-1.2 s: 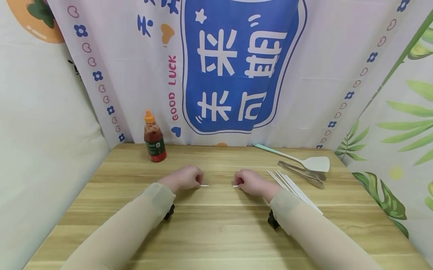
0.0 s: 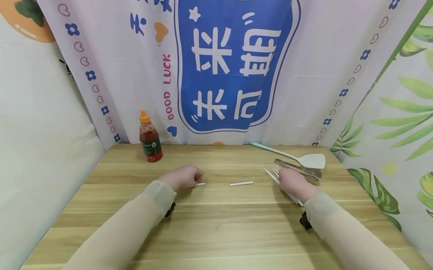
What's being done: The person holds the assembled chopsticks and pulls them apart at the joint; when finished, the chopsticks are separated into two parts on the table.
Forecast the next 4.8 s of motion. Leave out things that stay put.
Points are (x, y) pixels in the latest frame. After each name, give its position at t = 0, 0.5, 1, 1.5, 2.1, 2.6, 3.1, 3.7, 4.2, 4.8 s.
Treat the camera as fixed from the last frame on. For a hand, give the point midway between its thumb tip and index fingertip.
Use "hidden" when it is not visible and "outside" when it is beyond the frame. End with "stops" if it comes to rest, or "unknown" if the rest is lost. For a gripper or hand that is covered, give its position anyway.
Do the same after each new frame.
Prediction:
white chopstick tip half: hidden (269, 175) (265, 169) (231, 177) (224, 185) (222, 187) (181, 172) (199, 192) stops
white chopstick handle half: hidden hidden (287, 190) (248, 179) (235, 186) (233, 186) (273, 164) (234, 191) (234, 191) (241, 190)
left hand: (192, 185) (192, 185) (192, 185) (216, 173) (216, 191) (213, 191) (176, 174) (191, 193) (189, 191) (187, 190)
right hand: (276, 183) (274, 183) (267, 179) (232, 179) (229, 189) (228, 190) (267, 168) (229, 191) (229, 190) (260, 171)

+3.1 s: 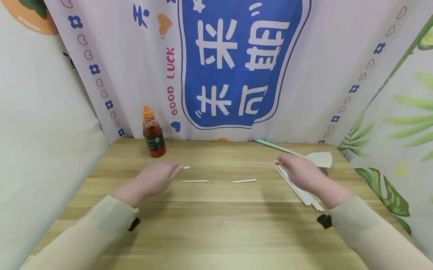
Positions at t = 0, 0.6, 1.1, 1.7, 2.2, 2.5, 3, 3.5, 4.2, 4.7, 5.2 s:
white chopstick tip half: (183, 168) (202, 190) (200, 189) (202, 189) (202, 189) (201, 188) (200, 189) (200, 190) hidden hidden (198, 191)
white chopstick handle half: (278, 162) (238, 192) (236, 190) (239, 191) stops
white chopstick tip half: hidden hidden hidden hidden hidden hidden (274, 175) (239, 169) (226, 189) (220, 186) hidden
white chopstick handle half: hidden hidden hidden hidden hidden hidden (296, 195) (261, 179) (240, 191) (232, 187) hidden
left hand: (178, 171) (194, 189) (191, 188) (190, 187) (191, 186) (191, 186) (191, 186) (190, 187) (218, 191) (211, 189) unknown
right hand: (271, 166) (232, 189) (232, 188) (264, 169) (284, 185) (284, 184) (278, 185) (247, 177) (226, 191) (225, 190) unknown

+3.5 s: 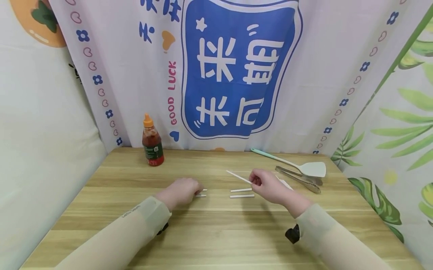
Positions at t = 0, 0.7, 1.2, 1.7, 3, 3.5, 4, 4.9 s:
white chopstick tip half: (237, 176) (224, 194) (220, 190) hidden (200, 200) stops
white chopstick handle half: (258, 187) (238, 196) (231, 192) hidden (237, 202) (244, 202) stops
white chopstick tip half: hidden hidden hidden hidden hidden hidden (280, 184) (227, 186)
white chopstick handle half: hidden hidden hidden hidden hidden hidden (297, 207) (250, 192)
left hand: (189, 194) (217, 197) (211, 196) unknown
right hand: (245, 184) (226, 198) (224, 197) unknown

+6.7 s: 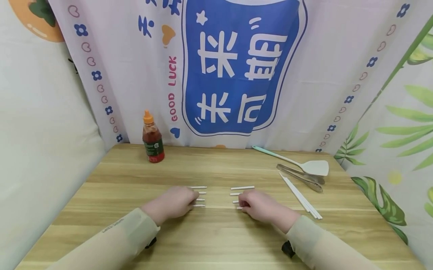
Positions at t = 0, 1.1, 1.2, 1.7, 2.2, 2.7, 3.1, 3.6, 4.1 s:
white chopstick tip half: hidden hidden hidden (285, 184) (259, 173) (218, 191) (222, 201) (224, 195) (174, 188)
white chopstick handle half: hidden hidden hidden (299, 206) (279, 192) (244, 195) (233, 201) (235, 196) hidden
left hand: (187, 204) (188, 205) (188, 206) (187, 205) (187, 205) (199, 188) (212, 204) (214, 199) (167, 194)
right hand: (236, 208) (269, 182) (279, 186) (289, 196) (266, 187) (234, 196) (226, 205) (231, 200) unknown

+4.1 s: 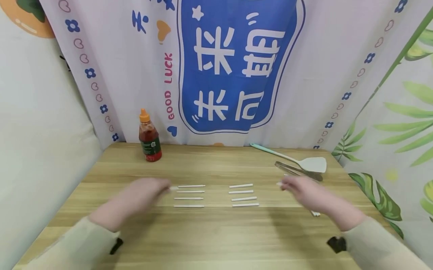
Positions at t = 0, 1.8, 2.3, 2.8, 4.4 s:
white chopstick tip half: (171, 188) (198, 213) (200, 214) (196, 212) (196, 212)
white chopstick tip half: hidden (292, 184) (292, 185) hidden (183, 195)
white chopstick handle half: hidden (310, 206) (309, 208) hidden (266, 191)
left hand: (165, 194) (188, 210) (188, 210) (194, 205) (173, 202)

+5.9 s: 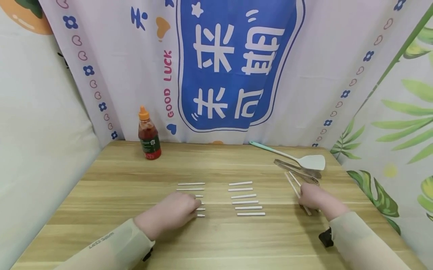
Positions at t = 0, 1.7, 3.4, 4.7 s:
white chopstick tip half: (292, 184) (193, 206) (193, 223) (193, 223)
white chopstick handle half: (306, 208) (257, 198) (251, 221) (251, 221)
white chopstick tip half: (296, 180) (296, 180) (266, 174) hidden
white chopstick handle half: (313, 203) (313, 203) (283, 199) hidden
left hand: (190, 212) (185, 212) (203, 212) unknown
right hand: (295, 199) (256, 203) (276, 196) unknown

